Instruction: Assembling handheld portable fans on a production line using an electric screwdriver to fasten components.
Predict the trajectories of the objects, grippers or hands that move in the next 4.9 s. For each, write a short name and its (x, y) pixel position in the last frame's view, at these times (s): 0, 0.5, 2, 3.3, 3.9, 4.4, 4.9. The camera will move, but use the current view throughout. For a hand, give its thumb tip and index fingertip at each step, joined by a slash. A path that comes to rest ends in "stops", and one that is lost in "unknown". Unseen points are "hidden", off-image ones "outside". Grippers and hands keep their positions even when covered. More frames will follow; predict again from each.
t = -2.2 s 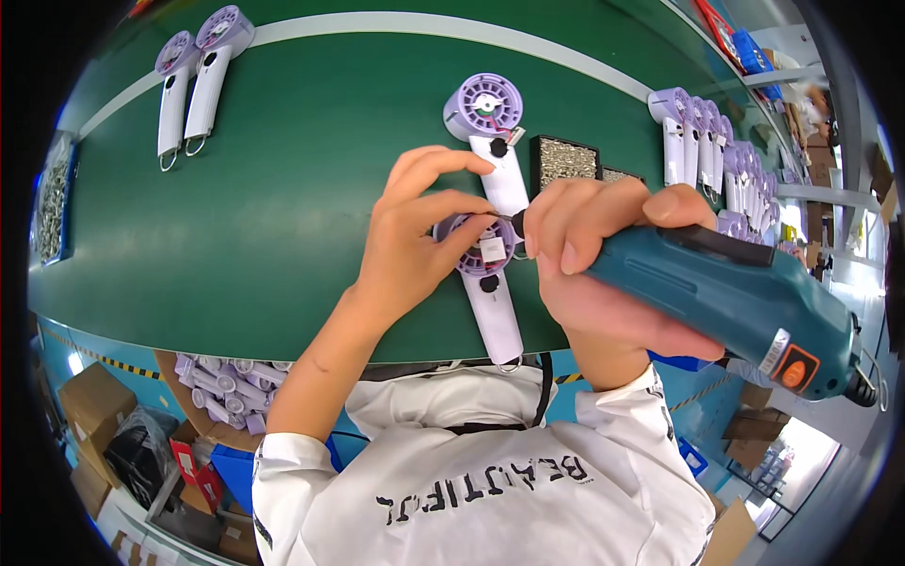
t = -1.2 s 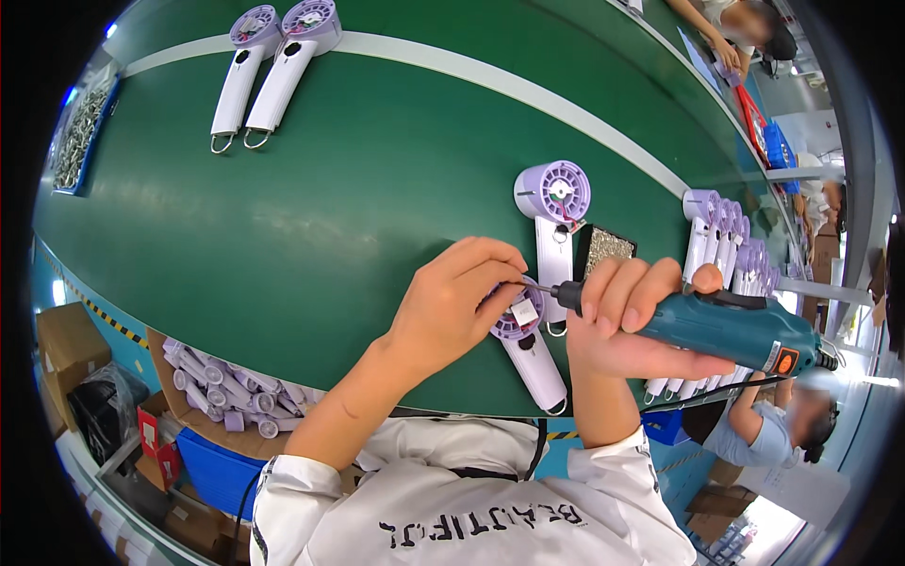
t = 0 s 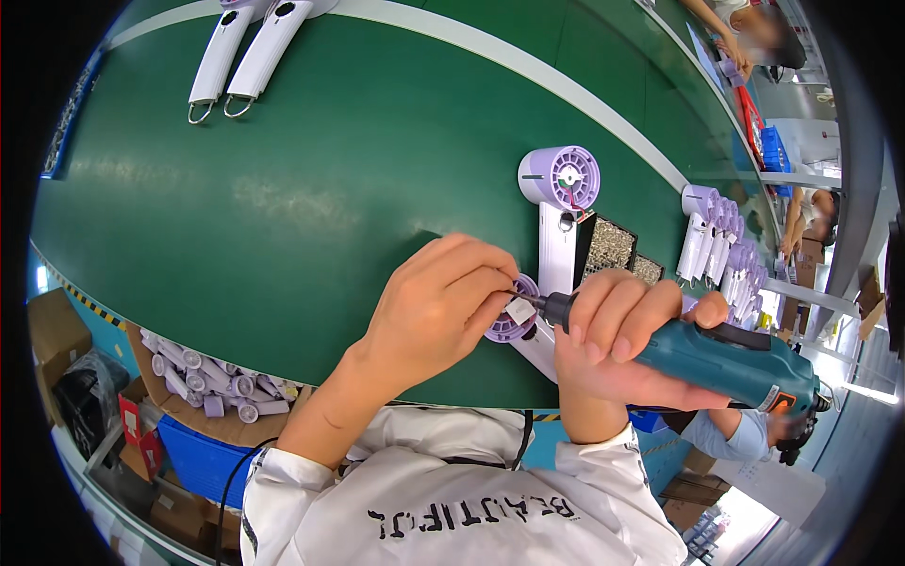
teal electric screwdriver: (686, 351) (686, 369) (692, 312) (665, 321) (653, 318) (722, 331) (700, 428)
left hand: (499, 296)/(505, 287) (505, 306)/(512, 276) (473, 291)/(468, 286) (477, 315)/(463, 310) (500, 305)/(491, 297) (507, 327)/(497, 306) (500, 395)/(510, 366)
right hand: (728, 415)/(715, 311) (715, 439)/(666, 308) (723, 397)/(678, 240) (678, 415)/(629, 263) (660, 392)/(601, 264) (757, 385)/(738, 285) (726, 469)/(697, 400)

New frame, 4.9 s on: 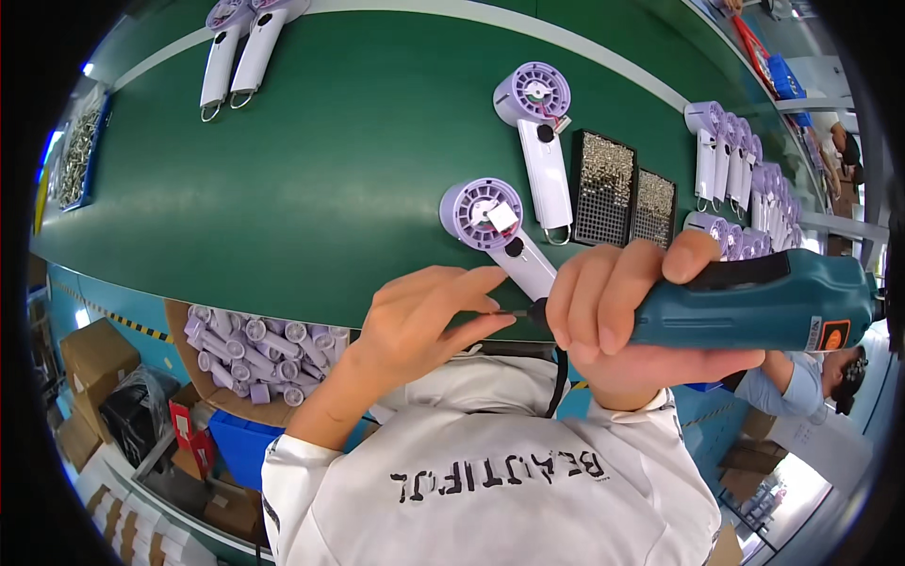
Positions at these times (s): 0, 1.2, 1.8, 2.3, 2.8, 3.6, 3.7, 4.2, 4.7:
teal electric screwdriver: (714, 306) (689, 289) (702, 293) (683, 301) (659, 247) (685, 268) (749, 299) (703, 314) (686, 309)
lilac handheld fan: (512, 246) (512, 246) (512, 246) (515, 254) (541, 255) (517, 242) (473, 212) (462, 182) (299, 62)
lilac handheld fan: (542, 144) (542, 144) (542, 144) (542, 144) (542, 144) (542, 144) (542, 144) (534, 153) (349, 45)
left hand: (503, 316)/(498, 273) (506, 324)/(502, 283) (510, 318)/(515, 273) (495, 267)/(489, 180) (515, 258)/(507, 183) (497, 233)/(491, 157) (458, 203)/(449, 123) (546, 124)/(521, 67) (382, 11)/outside
right hand: (764, 371)/(691, 256) (765, 340)/(675, 240) (763, 347)/(679, 252) (721, 396)/(643, 226) (677, 336)/(601, 225) (709, 339)/(661, 207) (762, 362)/(755, 237) (727, 345)/(699, 273) (704, 329)/(672, 272)

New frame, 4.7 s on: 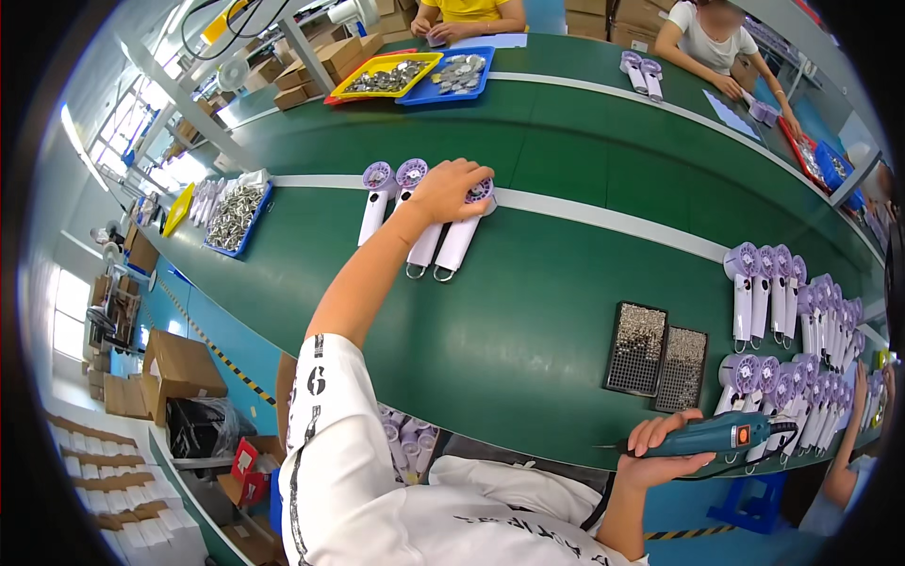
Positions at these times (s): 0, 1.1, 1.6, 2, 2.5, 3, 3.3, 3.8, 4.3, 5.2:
teal electric screwdriver: (700, 436) (664, 417) (672, 425) (684, 412) (677, 406) (636, 410) (652, 429) (639, 413) (663, 400) (734, 387)
lilac handheld fan: (430, 228) hidden hidden hidden (424, 211) stops
lilac handheld fan: hidden hidden hidden hidden hidden (307, 439) (525, 316) (539, 345) (532, 333) (532, 333)
lilac handheld fan: hidden hidden hidden hidden hidden (361, 454) (552, 367) (576, 371) (576, 350) (586, 367)
left hand: (486, 201)/(489, 175) (412, 467)/(401, 456) (419, 459)/(403, 451) (423, 450)/(409, 443) (428, 443)/(405, 440) (375, 452)/(343, 426) (560, 363)/(541, 346) (541, 383)/(511, 365) (569, 399)/(588, 358) (584, 421)/(599, 385)
right hand: (716, 452)/(689, 406) (690, 414)/(658, 394) (707, 424)/(662, 401) (711, 408)/(671, 385) (701, 401)/(674, 379) (670, 412)/(628, 390) (681, 437)/(642, 410) (654, 424)/(609, 410) (669, 407)/(645, 391) (759, 438)/(746, 342)

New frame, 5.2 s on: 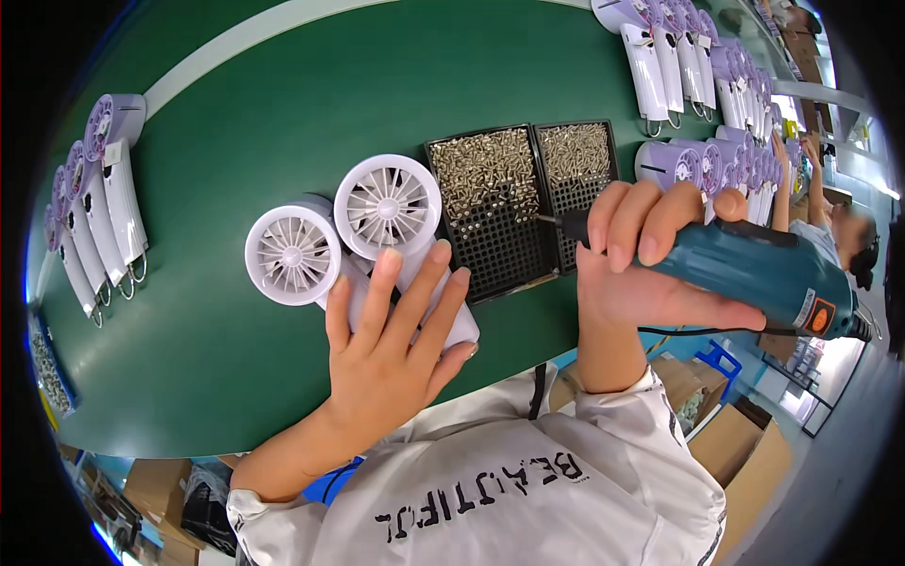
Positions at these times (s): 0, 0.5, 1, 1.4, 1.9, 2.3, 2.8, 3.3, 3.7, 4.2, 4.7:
teal electric screwdriver: (714, 262) (729, 351) (707, 397) (702, 426) (636, 487) (614, 501) (735, 349) (736, 310) (722, 425) (586, 542) (561, 537)
lilac handheld fan: (337, 290) (340, 283) (334, 282) (335, 274) (339, 267) (349, 268) (342, 277) (343, 281) (346, 285) (356, 268) (363, 265)
left hand: (462, 338)/(454, 279) (468, 341)/(483, 311) (473, 365)/(483, 350) (472, 377)/(477, 365) (459, 350)/(461, 343) (463, 352)/(479, 327) (461, 343)/(470, 326) (464, 338)/(467, 318) (496, 360)/(499, 339) (431, 358)/(429, 354) (428, 354)/(428, 335)
right hand: (758, 343)/(741, 192) (793, 413)/(797, 320) (758, 435)/(747, 377) (742, 461)/(726, 402) (578, 476)/(595, 453) (587, 512)/(555, 467) (756, 415)/(765, 332) (748, 388)/(764, 259) (760, 479)/(772, 419) (569, 555)/(540, 512) (537, 543)/(490, 497)

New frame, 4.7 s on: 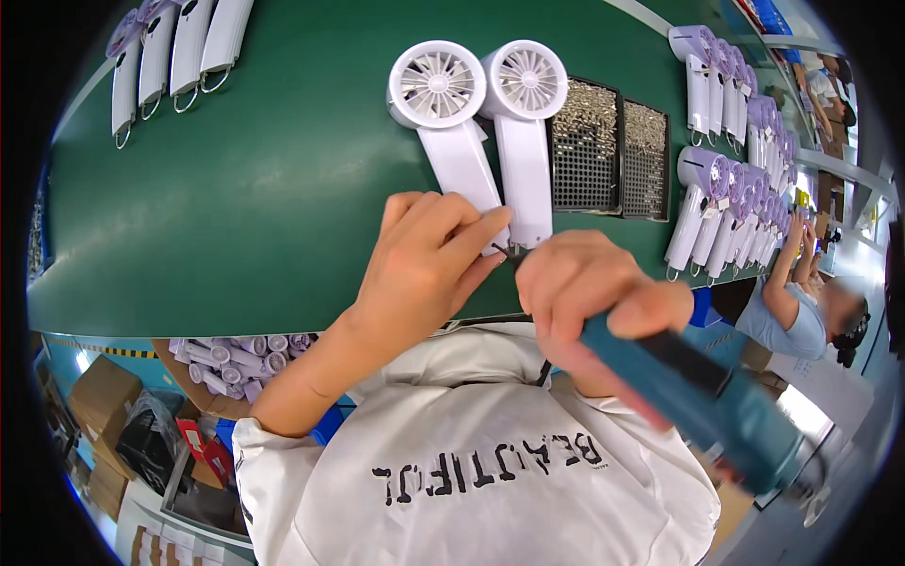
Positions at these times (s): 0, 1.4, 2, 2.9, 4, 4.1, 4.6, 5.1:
teal electric screwdriver: (679, 385) (510, 129) (508, 182) (762, 200) (798, 284) (797, 278) (787, 255) (759, 183)
lilac handheld fan: (455, 149) (355, 191) (390, 195) (466, 195) stops
lilac handheld fan: (523, 139) (479, 130) (455, 206) (511, 201) (537, 196) (537, 196) (528, 205) (535, 203)
left hand: (483, 260)/(501, 226) (369, 196)/(343, 173) (429, 217)/(342, 96) (498, 195)/(482, 130) (556, 251)/(559, 236) (556, 255)/(557, 240) (555, 184)/(557, 172) (541, 169)/(557, 108)
right hand: (631, 425)/(612, 328) (502, 184)/(538, 140) (474, 235)/(504, 193) (772, 272)/(753, 151) (829, 351)/(830, 232) (827, 352)/(818, 228) (789, 320)/(696, 134) (757, 255)/(616, 116)

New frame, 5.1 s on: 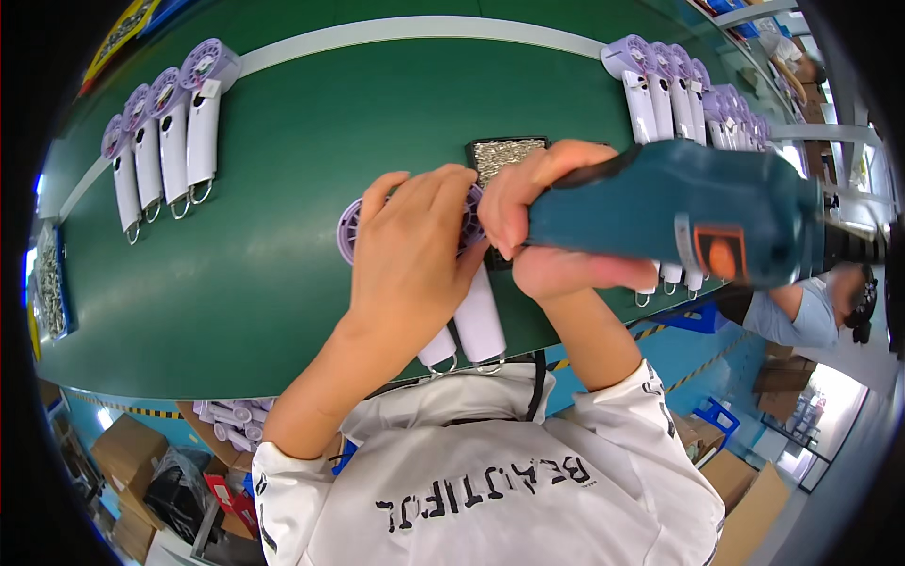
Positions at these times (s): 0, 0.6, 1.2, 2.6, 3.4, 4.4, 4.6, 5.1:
teal electric screwdriver: (651, 215) (748, 268) (761, 245) (668, 213) (572, 206) (730, 215) (702, 187) (759, 265)
lilac handheld fan: (468, 272) (463, 272) (484, 282) (464, 276) (470, 280) (484, 282) stops
left hand: (475, 237)/(474, 180) (459, 252)/(460, 189) (509, 273)/(527, 216) (453, 262)/(433, 202) (452, 271)/(430, 210) (497, 260)/(503, 215) (493, 266)/(500, 225) (532, 281)/(539, 258)
right hand: (627, 304)/(509, 184) (752, 320)/(734, 209) (785, 299)/(770, 194) (710, 342)/(592, 118) (423, 196)/(438, 178) (742, 263)/(684, 147) (727, 235)/(656, 135) (798, 321)/(778, 207)

